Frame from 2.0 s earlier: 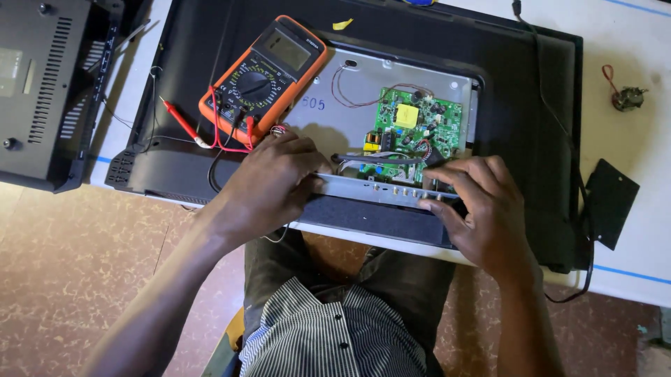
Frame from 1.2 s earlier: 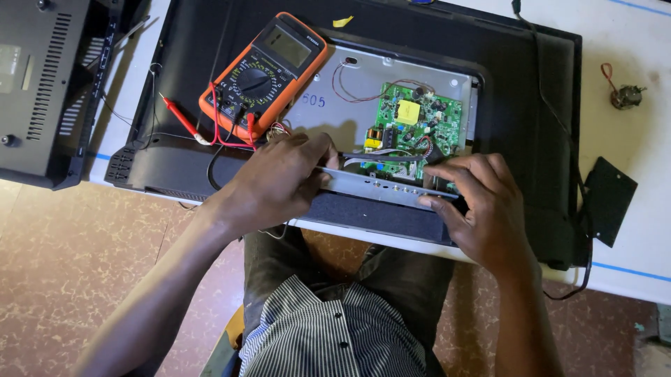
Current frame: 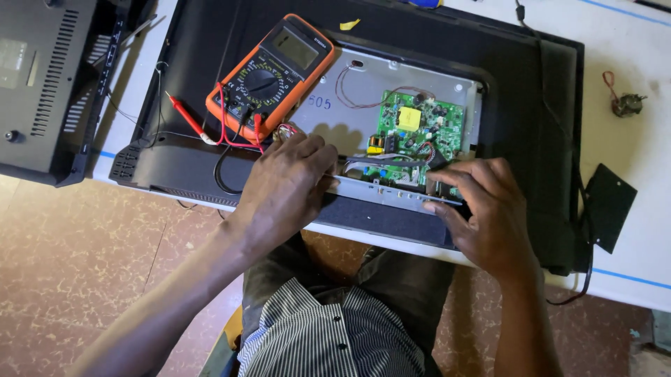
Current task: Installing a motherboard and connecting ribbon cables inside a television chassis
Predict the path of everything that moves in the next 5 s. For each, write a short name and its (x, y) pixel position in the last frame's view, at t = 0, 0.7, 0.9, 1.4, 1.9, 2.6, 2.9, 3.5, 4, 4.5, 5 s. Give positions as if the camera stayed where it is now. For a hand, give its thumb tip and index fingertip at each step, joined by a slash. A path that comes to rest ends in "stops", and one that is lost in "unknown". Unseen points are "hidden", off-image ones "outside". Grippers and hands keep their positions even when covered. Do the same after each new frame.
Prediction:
long silver metal port bracket: (371, 193) (368, 187) (369, 188) (369, 186) (354, 185) (349, 186) (349, 183) (350, 181) (351, 180) (349, 183) (348, 186)
left hand: (313, 180)/(324, 170) (294, 170)/(319, 166) (298, 175)/(318, 173) (304, 171)/(324, 170) (313, 177)/(304, 176) (300, 173)/(299, 171) (301, 176)/(299, 170) (293, 178)/(299, 172) (304, 167)/(304, 154) (301, 167)/(292, 162) (304, 167)/(294, 164)
right hand: (425, 203)/(433, 174) (425, 204)/(434, 172) (426, 203)/(435, 172) (406, 202)/(422, 168) (353, 179)/(362, 182) (353, 178)/(360, 184) (356, 178)/(360, 179) (362, 173)/(364, 176) (360, 175)/(362, 176) (357, 176)/(361, 178) (355, 182)/(361, 182)

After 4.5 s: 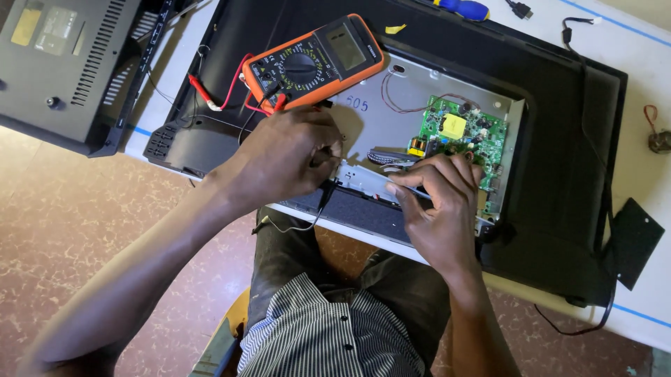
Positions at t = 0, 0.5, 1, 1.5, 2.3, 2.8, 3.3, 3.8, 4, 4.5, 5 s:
long silver metal port bracket: (382, 186) (379, 190) (376, 191) (374, 190) (373, 190) (372, 189) (372, 187) (401, 198) (415, 202) (418, 201) (421, 200)
left hand: (334, 165)/(326, 159) (336, 165)/(326, 161) (333, 181)/(336, 171) (334, 177)/(327, 170) (329, 173)/(322, 171) (328, 170)/(320, 170) (332, 173)/(324, 167) (342, 175)/(356, 162) (395, 204)/(397, 172) (402, 194)/(411, 178) (404, 192)/(412, 179)
right hand: (390, 181)/(394, 183) (387, 186)/(394, 187) (381, 186)/(386, 190) (387, 182)/(391, 190) (380, 183)/(393, 190) (379, 184)/(390, 189) (383, 185)/(390, 187) (514, 207)/(514, 201) (493, 230)/(502, 217) (483, 225)/(498, 223) (486, 221)/(496, 216)

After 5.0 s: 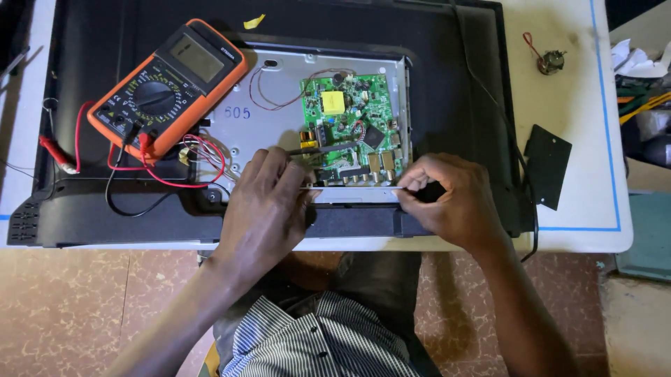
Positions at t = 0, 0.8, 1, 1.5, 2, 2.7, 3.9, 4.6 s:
long silver metal port bracket: (325, 195) (356, 193) (344, 195) (321, 196) (324, 203) (320, 199) (313, 198) (314, 199)
green motherboard: (348, 124) (360, 123) (357, 126) (356, 129) (358, 136) (354, 134) (350, 137) (347, 133)
left hand: (305, 193)/(305, 179) (380, 198)/(372, 157) (341, 176)/(357, 161) (314, 176)/(328, 163) (312, 209)/(321, 168) (304, 200)/(313, 173) (292, 200)/(304, 180) (283, 202)/(304, 193)
right hand: (397, 194)/(402, 187) (395, 196)/(393, 162) (402, 196)/(389, 164) (396, 184)/(389, 163) (397, 189)/(390, 172) (396, 204)/(388, 171) (399, 203)/(387, 175) (394, 197)/(392, 191)

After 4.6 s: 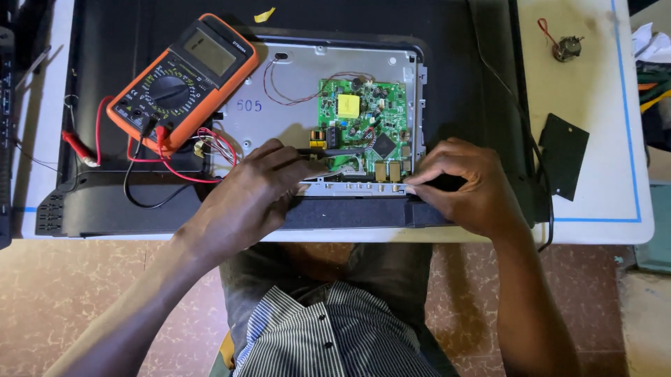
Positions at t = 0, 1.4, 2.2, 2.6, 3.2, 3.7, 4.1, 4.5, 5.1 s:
long silver metal port bracket: (327, 188) (326, 187) (308, 190) (310, 187) (314, 190) (315, 187) (317, 187) (326, 186) (326, 186)
left hand: (297, 192)/(318, 182) (305, 189)/(312, 185) (220, 193)/(246, 179) (238, 191)/(247, 180) (234, 192)/(235, 184) (233, 185)/(235, 185) (243, 184)/(240, 181) (246, 189)/(257, 167) (306, 202)/(310, 206)
right hand: (407, 187)/(404, 181) (409, 185)/(417, 182) (405, 184)/(420, 186) (409, 187)/(420, 188) (408, 189)/(419, 190) (409, 188)/(419, 186) (411, 182)/(420, 179) (414, 184)/(416, 174) (409, 146)/(416, 124)

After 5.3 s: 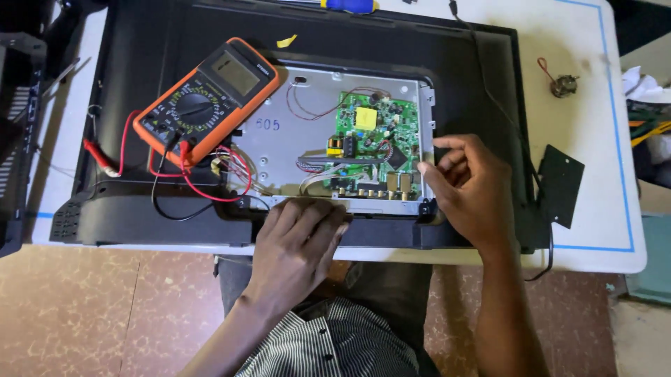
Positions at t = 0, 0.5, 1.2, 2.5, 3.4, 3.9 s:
long silver metal port bracket: (346, 206) (339, 206) (332, 207) (335, 206) (342, 207) (342, 205)
short silver metal side bracket: (427, 129) (480, 103) (470, 107) stops
left hand: (341, 226)/(342, 218) (357, 239)/(348, 206) (369, 252)/(377, 215) (376, 247)/(388, 207) (380, 246)/(387, 208) (383, 248)/(386, 205)
right hand: (424, 165)/(436, 145) (490, 143)/(488, 117) (364, 133)/(363, 102) (387, 136)/(372, 101) (414, 206)/(394, 135) (413, 208)/(393, 133)

